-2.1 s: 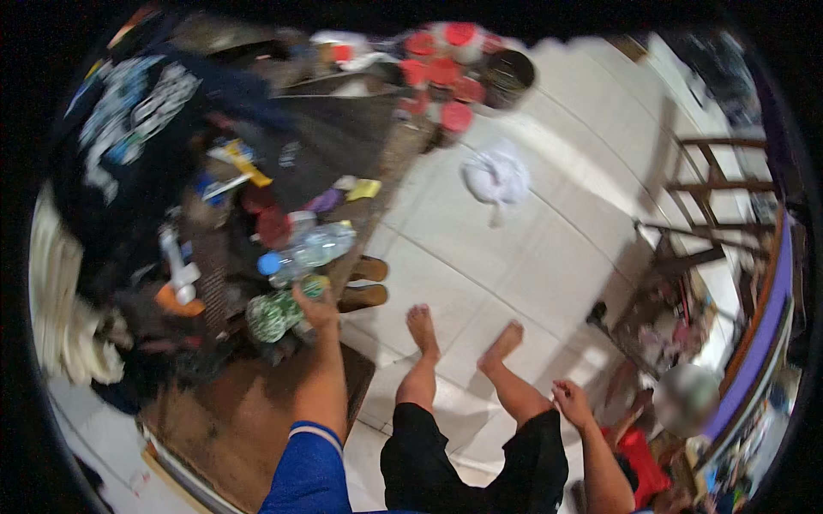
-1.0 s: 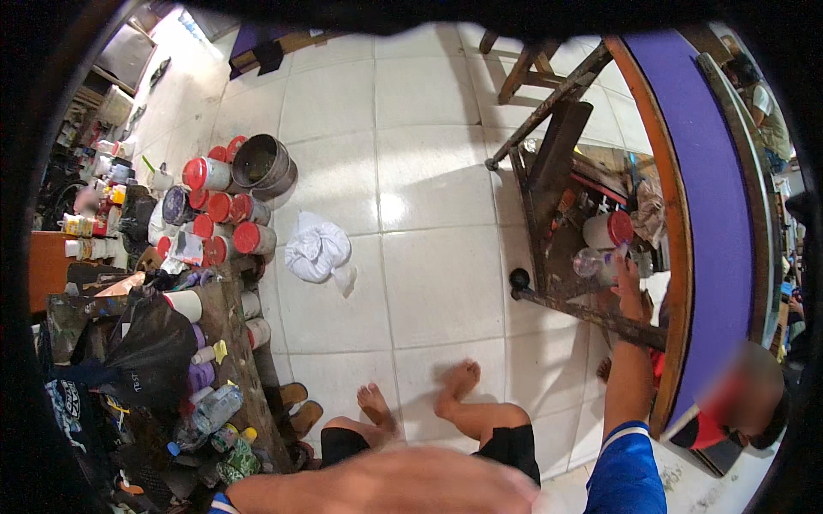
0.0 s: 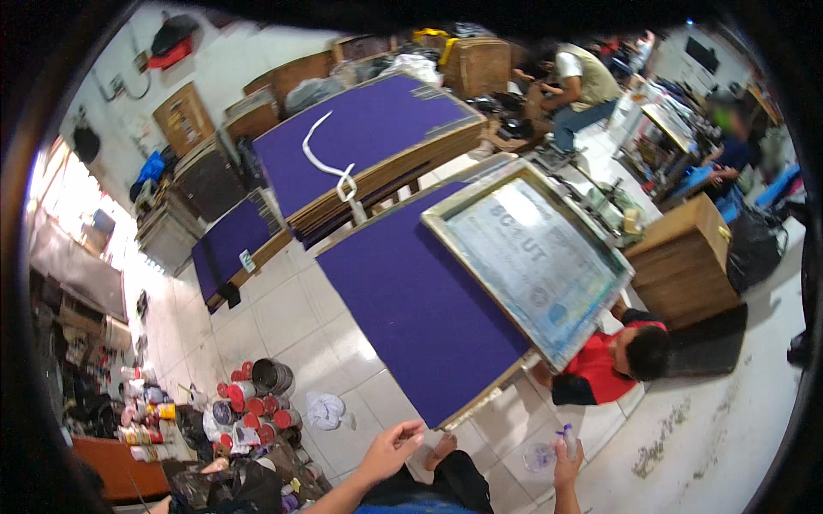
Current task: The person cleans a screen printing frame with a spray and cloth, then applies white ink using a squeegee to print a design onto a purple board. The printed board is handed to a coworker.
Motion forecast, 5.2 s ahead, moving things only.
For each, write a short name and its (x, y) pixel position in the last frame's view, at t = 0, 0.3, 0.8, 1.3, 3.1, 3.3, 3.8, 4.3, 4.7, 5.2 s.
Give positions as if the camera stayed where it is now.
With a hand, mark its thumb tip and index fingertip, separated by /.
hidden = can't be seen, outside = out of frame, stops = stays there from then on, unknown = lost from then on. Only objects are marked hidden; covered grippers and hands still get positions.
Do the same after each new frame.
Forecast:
clear spray bottle with purple nozzle: (550, 451) (544, 455) (476, 432) (469, 394) (481, 381) (483, 375) (504, 347) (481, 312) (467, 297) (487, 340)
screen printing frame: (530, 257) (530, 257) (531, 246) (534, 249) (532, 227) (532, 234) (535, 235) (533, 237) stops
left hand: (418, 438)/(419, 426) (442, 317)/(443, 314) (470, 261)/(461, 273) (472, 257)/(465, 268) (440, 224)/(463, 214) (442, 233)/(459, 222) (417, 219)/(441, 229) (421, 223)/(442, 239) stops
right hand: (560, 440)/(564, 440) (563, 435)/(564, 434) (479, 415)/(498, 414) (459, 374)/(479, 371) (478, 347)/(490, 347) (478, 340)/(491, 340) (507, 323)/(518, 324) (476, 287)/(488, 291) (464, 273)/(474, 280) (486, 317)/(492, 328)

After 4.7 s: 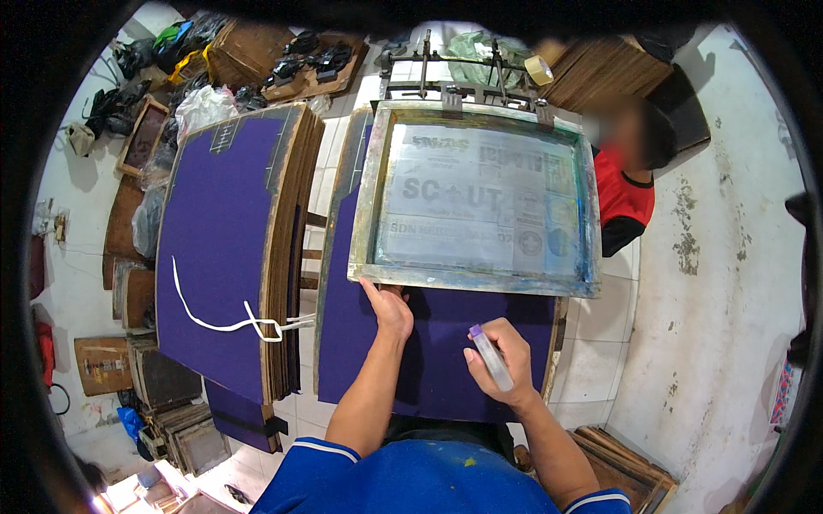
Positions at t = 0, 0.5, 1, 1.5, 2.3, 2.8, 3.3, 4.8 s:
clear spray bottle with purple nozzle: (491, 361) (536, 372) (614, 364) (554, 321) (469, 311) hidden hidden hidden
screen printing frame: (477, 199) (477, 199) (476, 200) (441, 195) (410, 187) (448, 222) (458, 216) (477, 197)
stained off-white rag: hidden hidden hidden hidden (453, 205) hidden hidden (632, 188)
left hand: (359, 277)/(385, 261) (358, 273)/(382, 259) (339, 270)/(369, 259) (315, 263)/(343, 260) (342, 272)/(359, 265) (345, 279)/(367, 271) (348, 286)/(377, 278) (391, 276)/(405, 273)
right hand: (470, 347)/(485, 344) (519, 355)/(532, 360) (602, 354)/(610, 340) (550, 325)/(559, 317) (462, 325)/(461, 309) (465, 267)/(470, 253) (456, 252)/(461, 244) (695, 243)/(700, 218)

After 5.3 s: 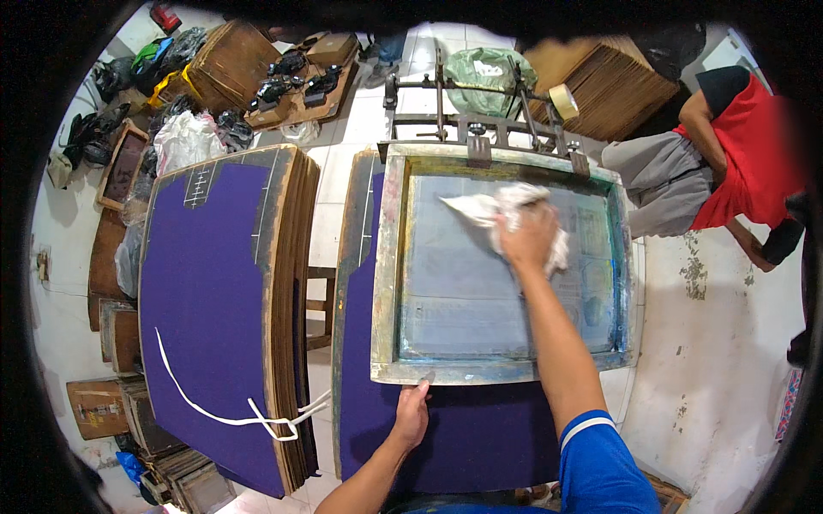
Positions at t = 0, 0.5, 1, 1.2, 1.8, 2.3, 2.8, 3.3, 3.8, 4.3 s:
stained off-white rag: (514, 221) (474, 286) (528, 259) (470, 273) (464, 300) (506, 210) (490, 229) (434, 283) (540, 261) (570, 298)
left hand: (424, 382)/(427, 367) (420, 388)/(429, 376) (418, 384)/(428, 371) (417, 383)/(428, 373) (418, 383)/(425, 370) (415, 383)/(421, 370) (415, 382)/(422, 370) (414, 378)/(423, 368) (412, 372)/(420, 361) (410, 371)/(419, 358)
right hand: (498, 217)/(522, 201) (468, 288)/(466, 266) (496, 277)/(501, 258) (440, 288)/(440, 264) (441, 357)/(424, 339) (470, 230)/(487, 204) (463, 242)/(487, 216) (443, 303)/(436, 276) (517, 278)/(525, 251) (531, 300)/(545, 278)

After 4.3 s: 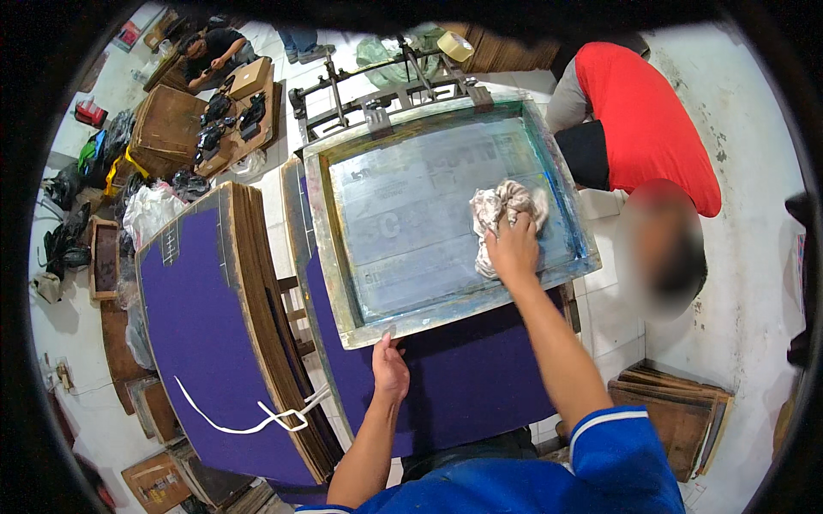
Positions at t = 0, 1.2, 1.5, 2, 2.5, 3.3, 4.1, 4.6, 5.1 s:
screen printing frame: (444, 216) (453, 213) (458, 209) (455, 211) (442, 218) (424, 217) (437, 213) (440, 215) (445, 212)
stained off-white rag: (507, 221) (478, 369) (483, 376) hidden hidden hidden hidden (398, 228) (622, 301)
left hand: (383, 335)/(392, 322) (401, 258)/(430, 243) (426, 232)/(467, 213) (417, 246)/(461, 225) (293, 371)/(324, 329) (299, 359)/(341, 321) (329, 349)/(369, 325) (340, 341)/(373, 321) (338, 335)/(367, 319)
right hand: (479, 237)/(486, 212) (489, 325)/(479, 319) (499, 333)/(487, 328) unknown

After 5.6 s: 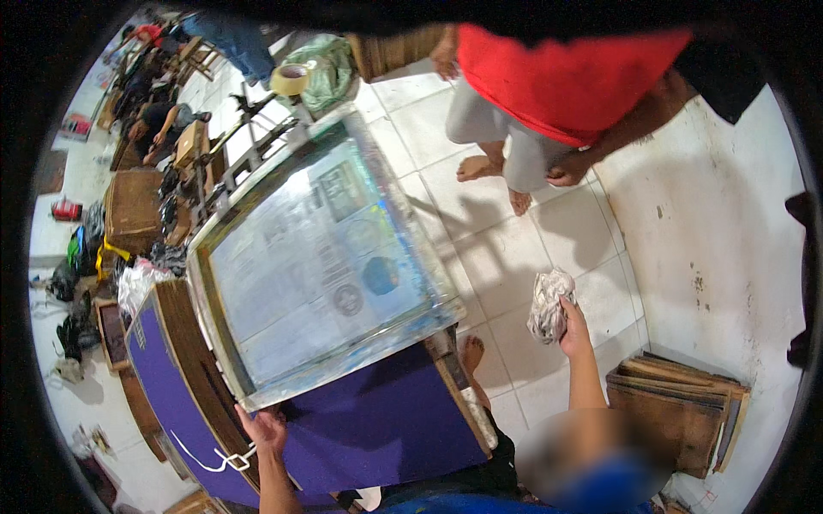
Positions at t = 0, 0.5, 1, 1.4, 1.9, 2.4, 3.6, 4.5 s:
screen printing frame: (319, 260) (315, 261) (303, 269) (250, 296) (247, 323) (238, 322) (106, 222) (120, 206)
stained off-white rag: (550, 305) (467, 275) hidden hidden hidden hidden hidden hidden
left hand: (235, 404)/(259, 388) (232, 405)/(254, 395) (242, 411)/(263, 391) (256, 402)/(276, 384) (255, 382)/(279, 366) (261, 370)/(285, 354) (281, 428)/(270, 431) (287, 432)/(275, 435)
right hand: (562, 297)/(557, 291) (474, 259)/(481, 257) (433, 286)/(425, 289) (478, 310)/(460, 316) (472, 283)/(457, 289) (474, 299)/(482, 281) (53, 265)/(45, 213) (41, 256)/(44, 206)

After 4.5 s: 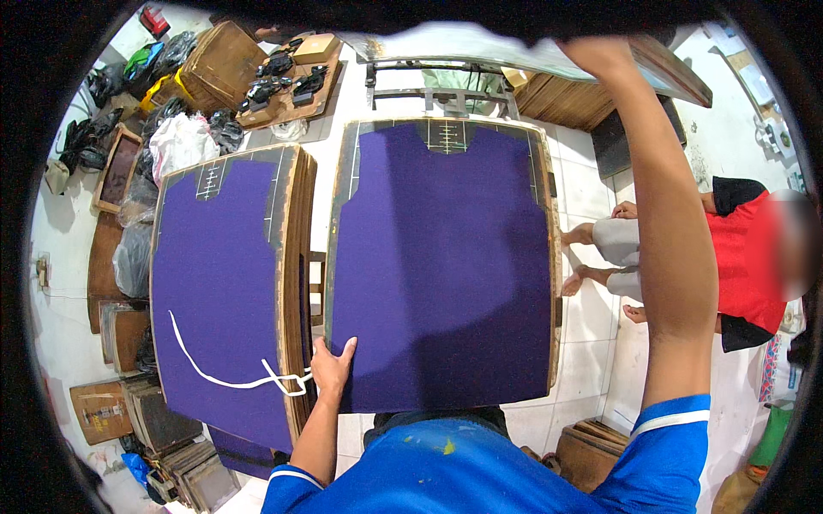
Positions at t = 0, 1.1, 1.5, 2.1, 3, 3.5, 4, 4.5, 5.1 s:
screen printing frame: (502, 49) (475, 190) (473, 190) (474, 197) (482, 183) (484, 208) stops
clean white cloth: hidden hidden hidden hidden (457, 513) (457, 513) (457, 513) (574, 487) (589, 479)
left hand: (354, 341)/(326, 342) (382, 255)/(389, 264) (385, 257)/(384, 282) (384, 251)/(381, 275) (389, 215)/(387, 246) (449, 427)/(441, 424) (434, 458)/(437, 446) (563, 495)/(581, 481) (606, 484)/(608, 479)
right hand: outside (484, 303)/(491, 274) (522, 337)/(526, 314) (474, 363)/(489, 343) (357, 486)/(354, 483) (356, 493)/(355, 490) (416, 484)/(419, 482) (538, 490)/(559, 490) (556, 469)/(584, 455)

